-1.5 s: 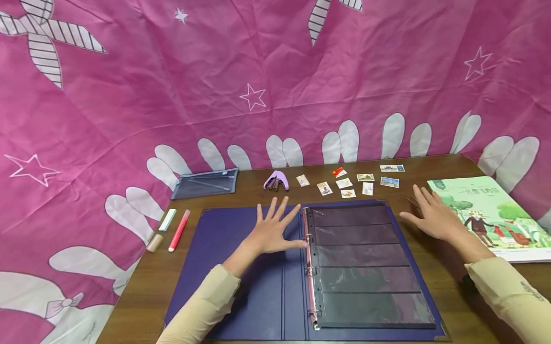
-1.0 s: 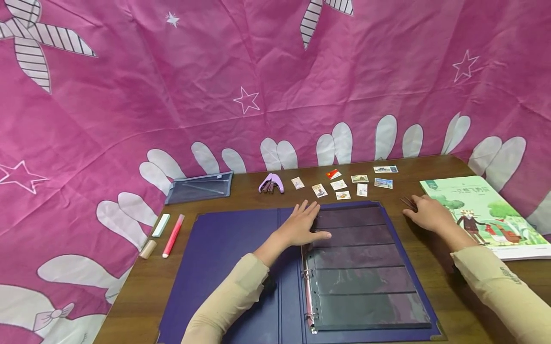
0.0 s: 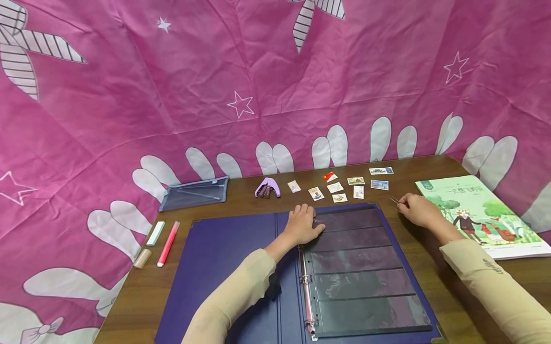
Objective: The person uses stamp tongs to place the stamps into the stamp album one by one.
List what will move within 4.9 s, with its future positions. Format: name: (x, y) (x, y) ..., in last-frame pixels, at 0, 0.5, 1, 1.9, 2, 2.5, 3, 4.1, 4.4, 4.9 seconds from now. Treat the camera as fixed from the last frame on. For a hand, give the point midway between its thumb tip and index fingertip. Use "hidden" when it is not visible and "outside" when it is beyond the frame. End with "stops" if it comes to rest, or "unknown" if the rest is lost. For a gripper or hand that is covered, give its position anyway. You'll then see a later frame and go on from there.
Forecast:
metal stamp tongs: (395, 201) (391, 184) (392, 185) (389, 186) (389, 186) (380, 174) (341, 193) (336, 209) (336, 214) (335, 216)
blue landscape stamp: (380, 184) (380, 184) (380, 184) (377, 185) (376, 184) (366, 174) (328, 198) (326, 217) (326, 222) (326, 223)
right hand: (399, 204) (393, 187) (393, 189) (392, 189) (393, 188) (385, 178) (345, 196) (341, 211) stops

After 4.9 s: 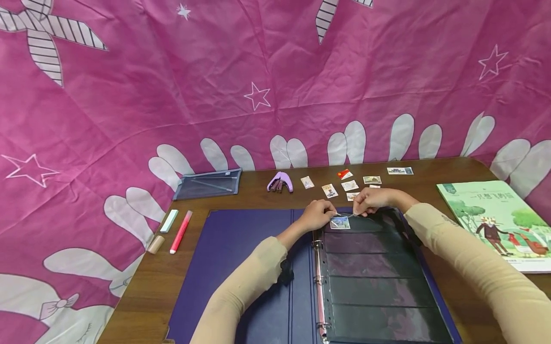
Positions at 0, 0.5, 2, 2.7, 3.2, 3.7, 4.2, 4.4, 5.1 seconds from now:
metal stamp tongs: (350, 216) (353, 212) (383, 188) (365, 196) (366, 197) (367, 201) (369, 209) (369, 210) (372, 213)
white upright stamp: hidden hidden (373, 192) (356, 203) (355, 204) (357, 209) (361, 218) stops
right hand: (355, 215) (358, 209) (387, 191) (370, 197) (369, 199) (371, 203) (373, 209) (373, 212) (376, 213)

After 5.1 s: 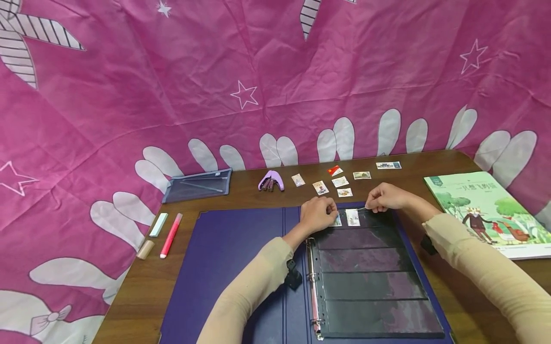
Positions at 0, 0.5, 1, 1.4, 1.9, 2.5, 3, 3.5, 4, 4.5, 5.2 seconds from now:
metal stamp tongs: (362, 208) (361, 208) (361, 209) (363, 190) (374, 174) (373, 175) (375, 170) (379, 190) (382, 201) (386, 201) (382, 202)
olive-yellow landscape stamp: (362, 175) (362, 175) (362, 175) (362, 175) (362, 175) (362, 175) (364, 174) (366, 196) (366, 203) (371, 203) (369, 208)
right hand: (366, 209) (365, 209) (364, 209) (368, 190) (378, 178) (374, 175) (379, 172) (382, 190) (385, 201) (391, 201) (384, 200)

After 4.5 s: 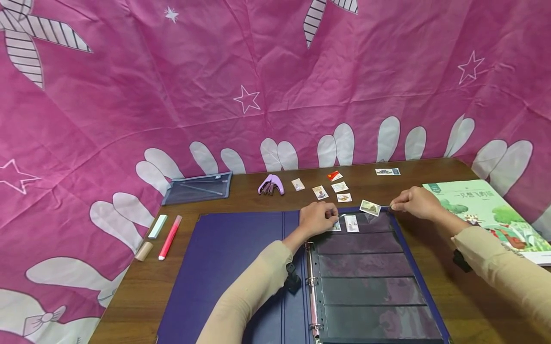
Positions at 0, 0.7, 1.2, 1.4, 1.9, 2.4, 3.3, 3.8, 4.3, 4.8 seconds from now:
olive-yellow landscape stamp: (370, 207) (368, 213) (370, 217) (370, 217) (371, 218) (372, 219) stops

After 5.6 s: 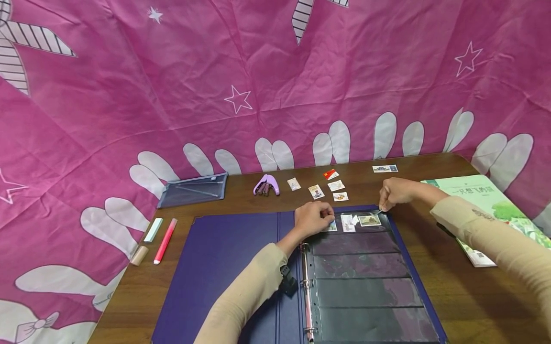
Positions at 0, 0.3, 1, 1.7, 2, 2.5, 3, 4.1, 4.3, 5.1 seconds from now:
metal stamp tongs: (379, 212) (379, 212) (380, 215) (383, 215) (383, 215) (372, 194) (363, 179) (350, 193) stops
left hand: (332, 218) (332, 218) (333, 219) (333, 219) (333, 220) (331, 217) (322, 221) (321, 239) stops
right hand: (382, 211) (381, 211) (384, 214) (388, 213) (386, 212) (376, 194) (366, 182) (351, 195) stops

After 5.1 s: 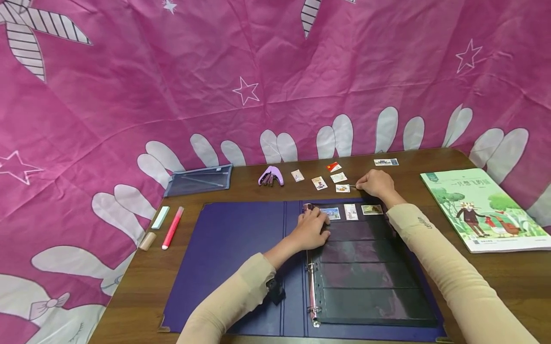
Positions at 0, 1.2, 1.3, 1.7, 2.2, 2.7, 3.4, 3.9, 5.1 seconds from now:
metal stamp tongs: (353, 185) (356, 186) (355, 186) (352, 188) (352, 186) (346, 214) (343, 224) (340, 226) (374, 173)
small white stamp with orange picture: (343, 188) (343, 188) (343, 188) (342, 190) (341, 190) (336, 219) (333, 230) stops
right hand: (355, 186) (360, 186) (358, 188) (355, 188) (356, 189) (349, 214) (347, 223) (344, 225) (378, 174)

